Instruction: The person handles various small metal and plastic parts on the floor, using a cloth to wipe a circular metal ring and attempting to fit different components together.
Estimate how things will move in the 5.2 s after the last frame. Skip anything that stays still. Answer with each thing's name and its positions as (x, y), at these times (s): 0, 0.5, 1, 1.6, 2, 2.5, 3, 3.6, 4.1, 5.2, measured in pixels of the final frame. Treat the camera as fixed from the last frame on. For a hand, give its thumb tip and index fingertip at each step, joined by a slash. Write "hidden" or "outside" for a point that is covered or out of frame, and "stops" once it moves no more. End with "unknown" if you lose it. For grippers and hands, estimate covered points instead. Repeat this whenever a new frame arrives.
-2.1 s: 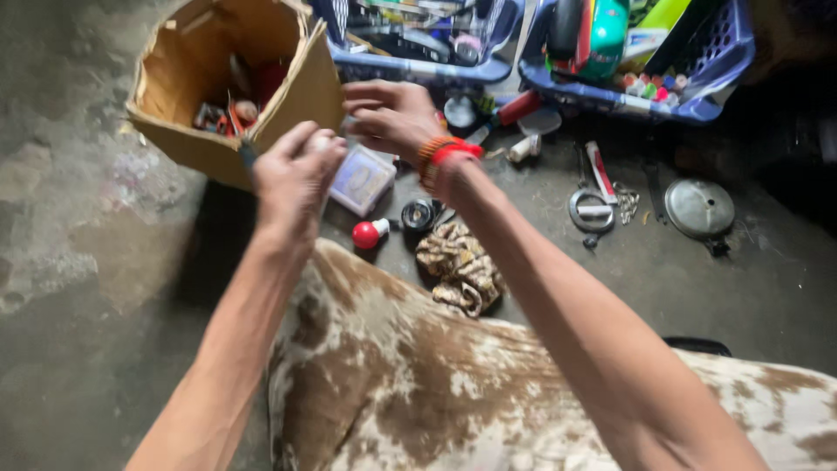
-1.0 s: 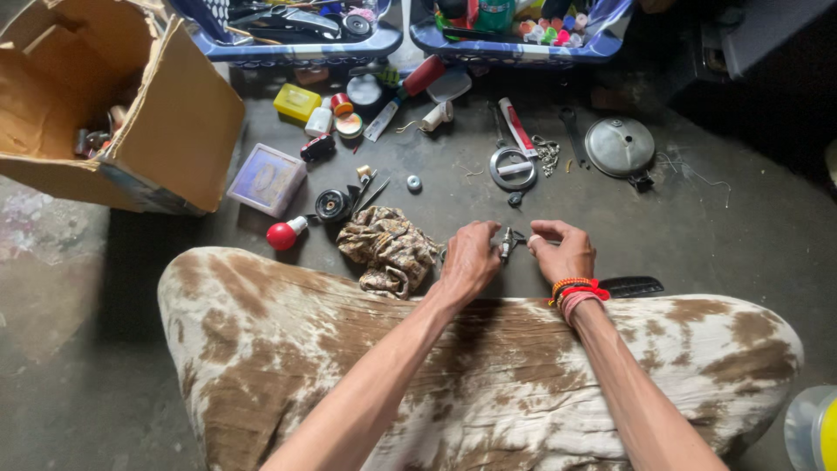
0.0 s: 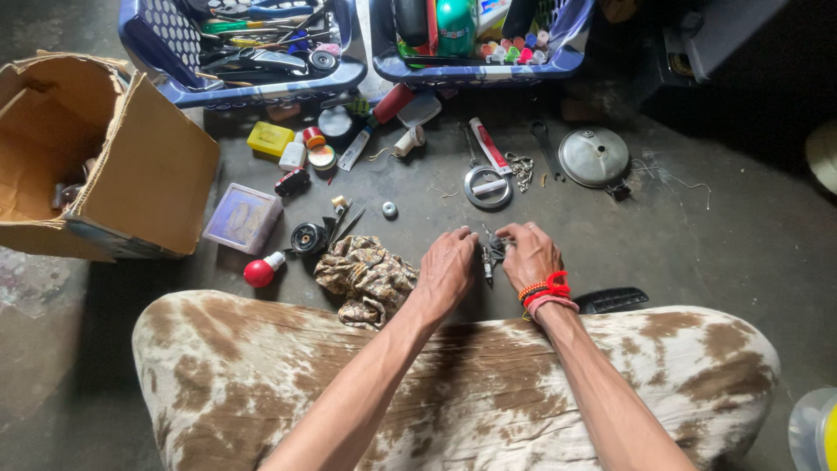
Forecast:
patterned brown cloth rag: (365, 277) (365, 277) (365, 277) (365, 277) (365, 277) (365, 277) (365, 277) (365, 277) (415, 240) (557, 226)
small black-headed keys: (494, 245) (496, 245) (510, 247) (489, 238) (492, 238) (479, 244) (440, 220) (345, 212) hidden hidden
left hand: (462, 263)/(474, 237) (477, 265)/(480, 250) (496, 254)/(496, 244) (483, 236)/(483, 230) (487, 238)/(488, 230) (470, 241)/(475, 235) (427, 227)/(426, 212) (337, 212)/(344, 213) (402, 230)/(411, 228) (556, 209)/(548, 208)
right hand: (514, 248)/(501, 235) (510, 249)/(514, 243) (527, 243)/(532, 239) (501, 238)/(497, 232) (499, 238)/(500, 236) (488, 249)/(485, 238) (440, 226)/(441, 216) (357, 248)/(363, 235) (422, 228)/(414, 207) (568, 222)/(571, 208)

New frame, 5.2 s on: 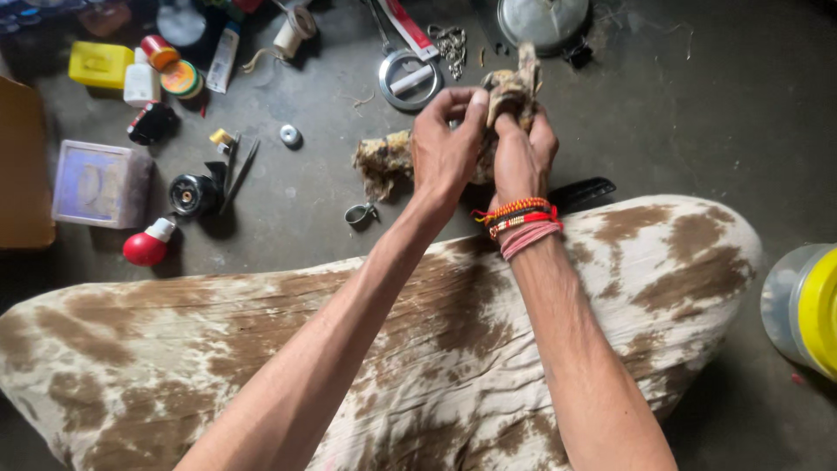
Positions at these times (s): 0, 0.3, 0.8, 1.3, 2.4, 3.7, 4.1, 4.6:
patterned brown cloth rag: (497, 115) (499, 107) (527, 95) (529, 95) (557, 92) (518, 82) (498, 106) (483, 131)
small black-headed keys: hidden hidden hidden hidden hidden hidden (480, 107) (455, 124)
left hand: (481, 95)/(476, 95) (482, 90)/(484, 75) (501, 81)/(502, 84) (509, 69)/(499, 66) (543, 68)/(546, 83) (497, 104)/(501, 85) (471, 131)/(471, 95) (441, 133)/(432, 118)
right hand: (501, 110)/(505, 89) (496, 92)/(491, 88) (523, 97)/(534, 74) (533, 92)/(544, 85) (546, 92)/(568, 90) (528, 78)/(534, 70) (526, 89)/(520, 93) (533, 81)/(501, 90)

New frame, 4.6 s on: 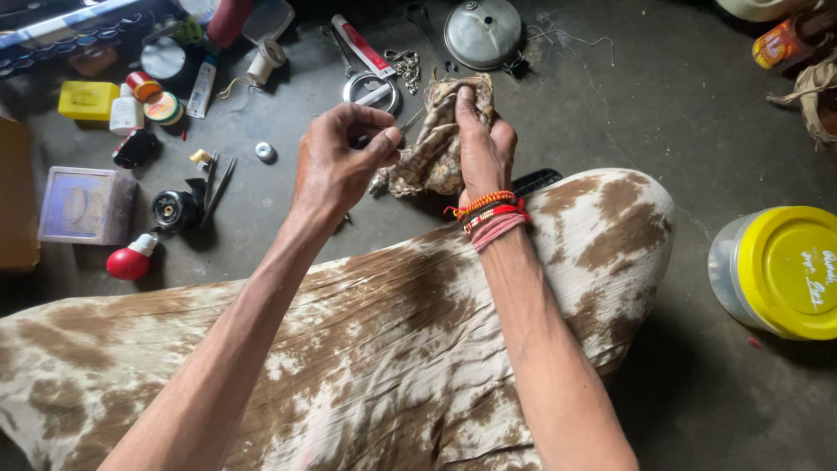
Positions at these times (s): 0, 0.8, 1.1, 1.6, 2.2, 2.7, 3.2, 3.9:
patterned brown cloth rag: (438, 137) (393, 109) (411, 137) (395, 166) (379, 196) (379, 205) (386, 206) (387, 198)
small black-headed keys: (405, 127) (345, 125) (326, 116) (349, 164) (332, 147) (347, 146) (319, 150) (358, 157)
left hand: (393, 135)/(385, 124) (342, 139)/(337, 107) (323, 134)/(315, 102) (352, 167)/(346, 153) (320, 151)/(325, 134) (335, 146)/(345, 127) (305, 158)/(319, 145) (349, 166)/(359, 170)
right hand: (468, 83)/(445, 96) (390, 148)/(409, 101) (408, 118)/(426, 111) (430, 151)/(420, 110) (385, 157)/(385, 115) (357, 180)/(374, 164) (382, 165)/(392, 155) (393, 146)/(402, 139)

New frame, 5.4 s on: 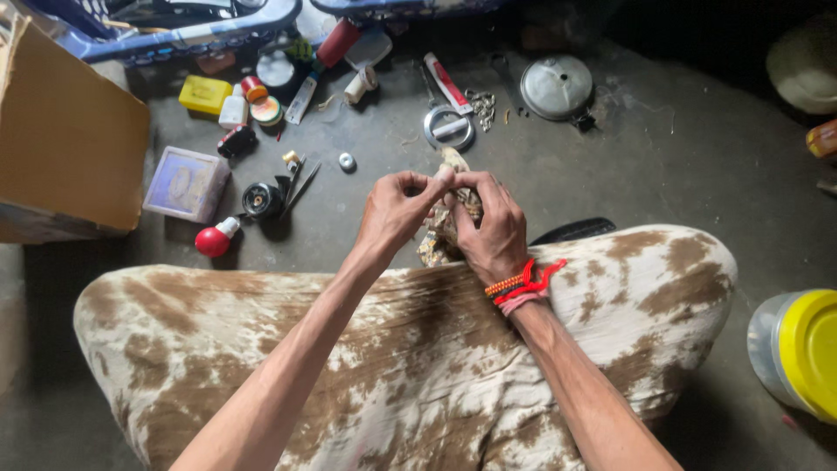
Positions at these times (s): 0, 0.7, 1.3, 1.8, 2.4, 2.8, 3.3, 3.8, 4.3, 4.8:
patterned brown cloth rag: (447, 217) (449, 217) (447, 217) (440, 226) (440, 223) (438, 218) (431, 219) (429, 223) (428, 227) (428, 214)
small black-headed keys: hidden (444, 188) (434, 187) (437, 183) (416, 187) (427, 186) (411, 180) (410, 181) (402, 190) (333, 145)
left hand: (448, 177)/(435, 196) (446, 190)/(440, 194) (433, 176)/(428, 180) (427, 176)/(435, 175) (405, 181)/(408, 167) (419, 184)/(420, 165) (400, 172)/(400, 154) (399, 174)/(399, 157) (391, 179)/(397, 168) (318, 149)/(324, 130)
right hand: (451, 197)/(459, 180) (456, 192)/(471, 173) (444, 200)/(459, 177) (443, 196)/(454, 182) (436, 207)/(444, 190) (438, 201)/(440, 184) (433, 207)/(429, 185) (435, 213)/(429, 189) (406, 199)/(406, 176) (331, 157)/(340, 136)

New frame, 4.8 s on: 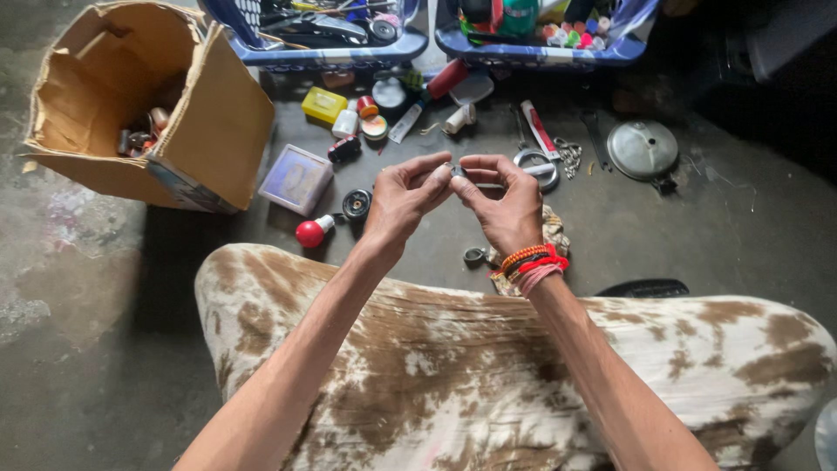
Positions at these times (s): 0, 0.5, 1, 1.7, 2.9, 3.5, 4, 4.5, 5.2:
patterned brown cloth rag: (543, 246) (543, 246) (543, 246) (543, 246) (660, 193) (661, 195) (617, 183) (645, 180) (662, 171)
shiny metal ring: (536, 169) (536, 169) (536, 169) hidden (549, 168) (536, 183) (579, 177) (596, 166) (622, 148)
small black-headed keys: (456, 171) (423, 132) (399, 84) hidden hidden hidden hidden hidden hidden
left hand: (443, 172)/(447, 156) (411, 134)/(413, 124) (384, 90)/(390, 80) (427, 156)/(428, 137) (546, 199)/(552, 179) (526, 166)/(523, 172) (575, 171)/(578, 175) (627, 168)/(611, 170) (624, 151)/(613, 151)
right hand: (457, 182)/(466, 165) (428, 137)/(428, 122) (415, 80)/(411, 77) (487, 151)/(487, 138) (667, 186)/(673, 156) (657, 184)/(664, 150) (601, 198)/(614, 157) (615, 183)/(638, 153) (631, 174)/(649, 151)

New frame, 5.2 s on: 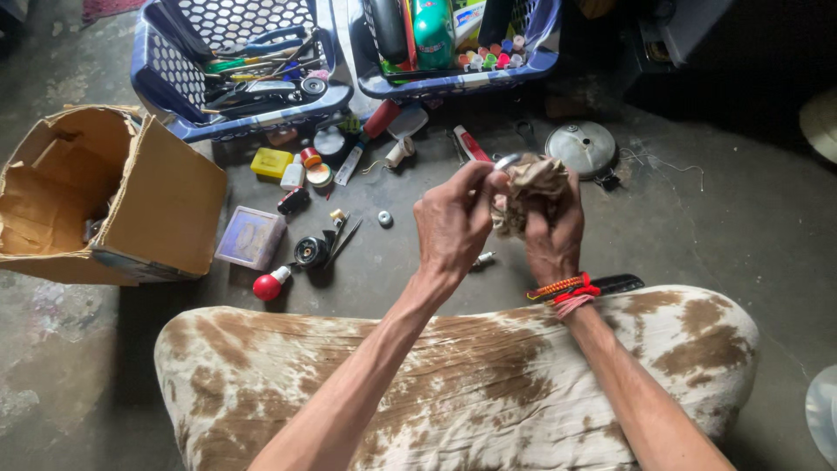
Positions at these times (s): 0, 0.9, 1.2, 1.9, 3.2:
patterned brown cloth rag: (528, 191) (529, 191) (530, 188) (518, 216) (486, 225)
shiny metal ring: (507, 167) (519, 161) (523, 158) (490, 167) hidden
left hand: (499, 175)/(496, 173) (510, 170)/(504, 161) (508, 157)/(498, 158) (478, 156)/(477, 162) (501, 191)/(492, 188)
right hand: (522, 190)/(536, 164) (527, 189)/(547, 156) (531, 191)/(543, 162) (539, 190)/(565, 159) (490, 219)/(486, 196)

